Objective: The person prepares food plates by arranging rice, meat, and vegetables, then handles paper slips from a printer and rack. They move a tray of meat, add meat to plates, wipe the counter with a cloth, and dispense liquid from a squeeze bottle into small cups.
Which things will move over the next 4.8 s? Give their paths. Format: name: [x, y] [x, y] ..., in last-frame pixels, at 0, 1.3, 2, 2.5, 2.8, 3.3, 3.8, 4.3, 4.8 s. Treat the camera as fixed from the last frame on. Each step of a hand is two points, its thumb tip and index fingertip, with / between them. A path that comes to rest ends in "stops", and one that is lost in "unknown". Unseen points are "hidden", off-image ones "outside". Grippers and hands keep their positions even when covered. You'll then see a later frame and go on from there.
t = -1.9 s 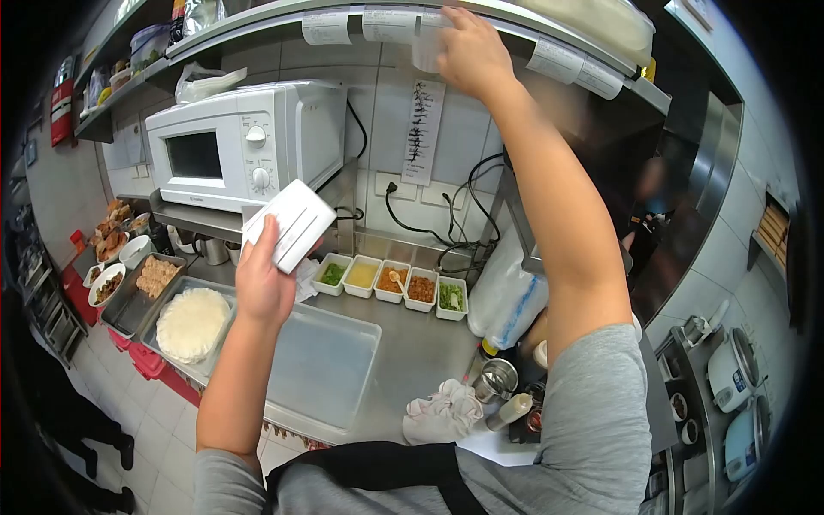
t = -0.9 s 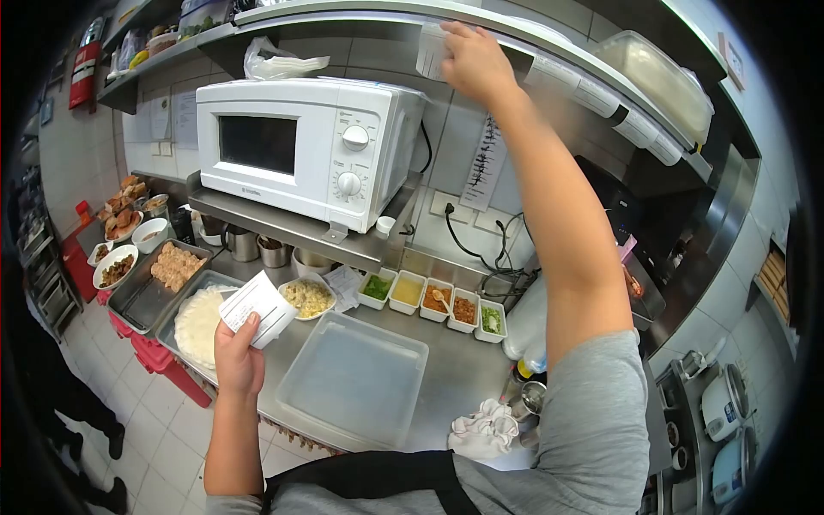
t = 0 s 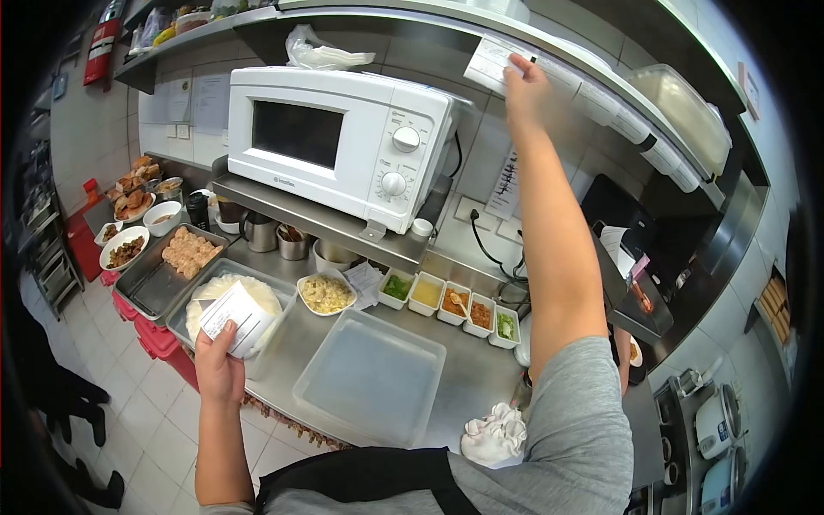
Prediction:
white printed order slip: [237, 319] outside [140, 506] [59, 401] [41, 377] [30, 305] hidden hidden hidden
white printed order slip: [493, 64] [239, 476] [143, 499] [55, 378] [45, 363] [33, 298] hidden hidden hidden
left hand: [228, 322]/[228, 300] outside/[285, 502] [126, 495]/[136, 492] [53, 393]/[52, 393] [45, 381]/[43, 377] [32, 306]/[32, 304] unknown
right hand: [503, 68]/[508, 58] [259, 458]/[225, 454] [151, 473]/[141, 496] [63, 362]/[59, 357] [51, 345]/[47, 345] [38, 290]/[34, 292] unknown

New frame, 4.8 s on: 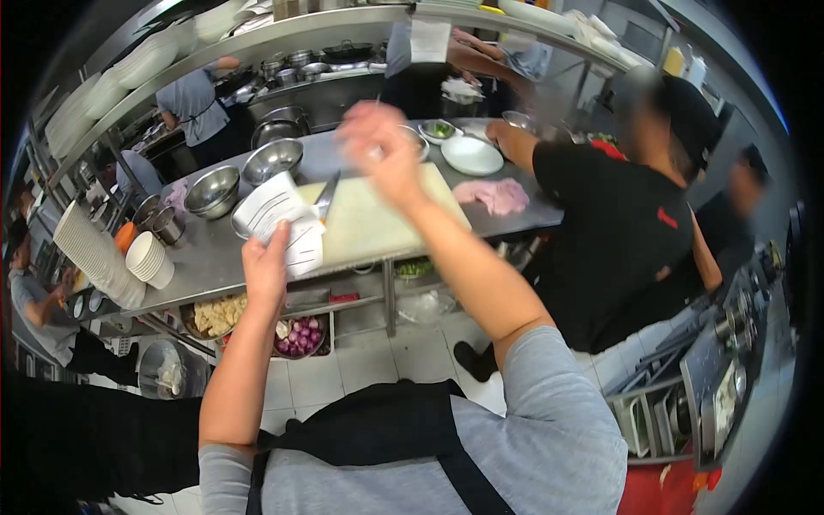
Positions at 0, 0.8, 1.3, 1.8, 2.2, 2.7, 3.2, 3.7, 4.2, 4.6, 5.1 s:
white printed order slip: [281, 224] [432, 45] [361, 251] [301, 493] outside hidden hidden hidden [22, 295] [33, 251] [43, 212]
white printed order slip: [445, 126] [465, 42] hidden hidden hidden hidden hidden hidden hidden hidden hidden
left hand: [287, 220]/[293, 213] [431, 29]/[431, 34] [359, 252]/[348, 227] [298, 506]/[291, 506] outside unknown
right hand: [347, 150]/[344, 137] [478, 33]/[478, 27] [388, 200]/[387, 203] [316, 487]/[303, 482] outside unknown

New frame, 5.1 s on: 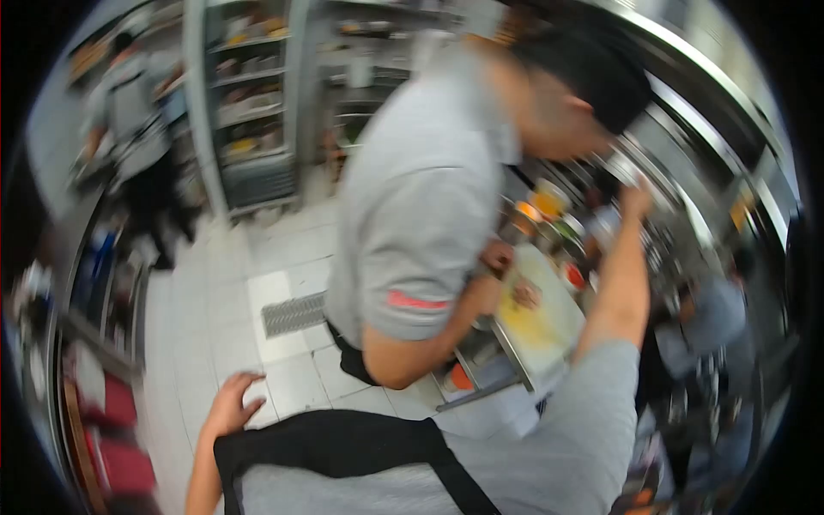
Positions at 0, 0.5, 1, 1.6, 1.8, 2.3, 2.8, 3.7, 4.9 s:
left hand: [262, 402]/[261, 379] [173, 459]/[163, 439] unknown
right hand: [628, 182]/[630, 186] [296, 307]/[305, 276] unknown

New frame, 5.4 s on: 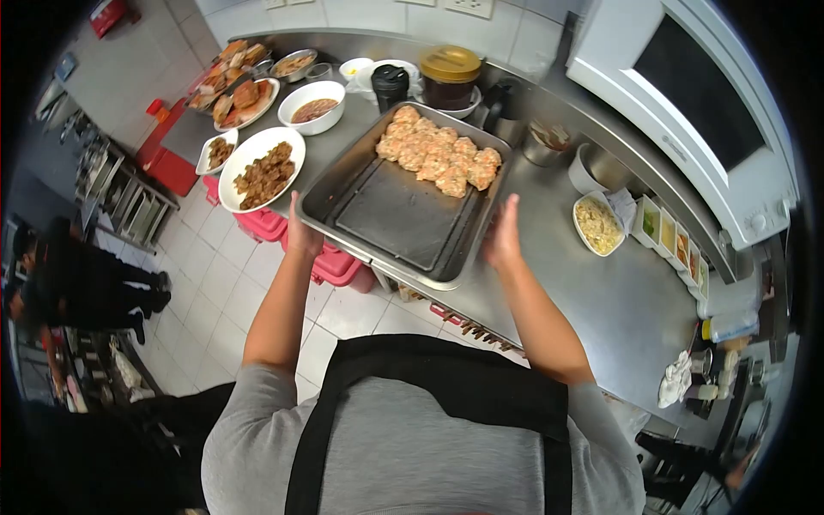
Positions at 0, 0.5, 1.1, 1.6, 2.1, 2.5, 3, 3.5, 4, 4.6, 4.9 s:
left hand: [292, 192]/[320, 183] [246, 223]/[260, 222] [238, 213]/[234, 216] [220, 188]/[219, 182] [225, 174]/[225, 169] [229, 207]/[231, 191] [242, 178]/[243, 174] [231, 130]/[229, 127] [301, 106]/[302, 103] [317, 100]/[318, 97] [317, 99]/[312, 92]
right hand: [514, 196]/[491, 204] [584, 325]/[583, 312] [567, 321]/[575, 309] [519, 295]/[532, 287] unknown

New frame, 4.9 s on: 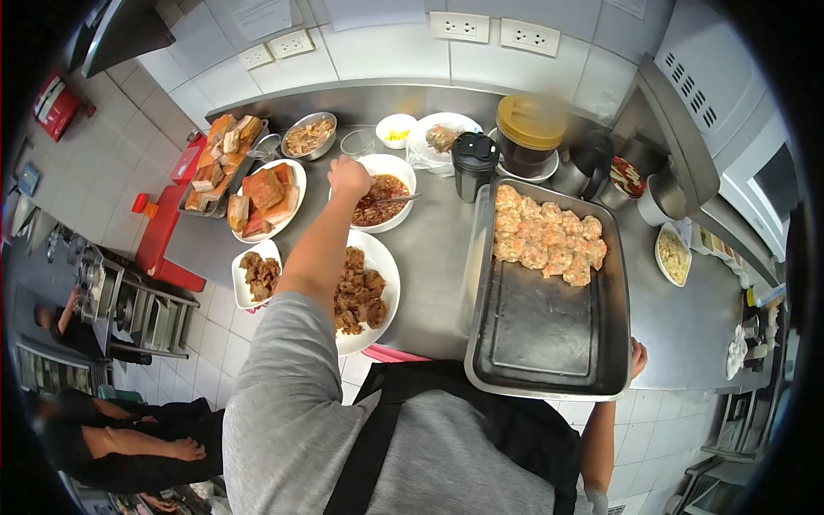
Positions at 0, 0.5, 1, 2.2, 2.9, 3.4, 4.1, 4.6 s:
piece of fried meat: hidden [374, 205] [342, 204] hidden hidden hidden hidden hidden
white cloth: [735, 351] [735, 351] [735, 351] [735, 351] [735, 351] [736, 354] [734, 326] [711, 287]
left hand: [372, 183]/[360, 174] [383, 186]/[376, 181] [330, 202]/[324, 202] unknown
right hand: [627, 347]/[635, 340] [624, 348]/[635, 341] [629, 347]/[635, 339] [618, 432]/[631, 431] outside outside [751, 411]/[756, 404] [762, 360]/[772, 347]

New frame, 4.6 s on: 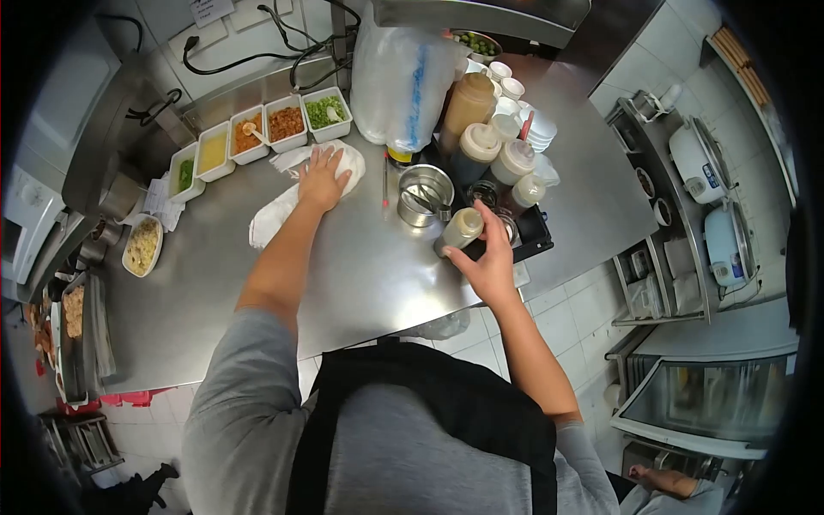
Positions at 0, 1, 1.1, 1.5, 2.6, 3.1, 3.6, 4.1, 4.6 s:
white cloth: [306, 191] [391, 262] [397, 259] [406, 275] stops
slim pale squeeze bottle: [460, 230] [539, 220] stops
left hand: [348, 173]/[340, 150] [411, 253]/[389, 258] [419, 249]/[400, 256] [431, 314]/[444, 298] [401, 305]/[374, 274] [311, 319]/[279, 305] unknown
right hand: [451, 249]/[479, 202] [537, 237]/[553, 204] [535, 238]/[552, 205] [576, 240]/[594, 210] [696, 168]/[714, 148] unknown

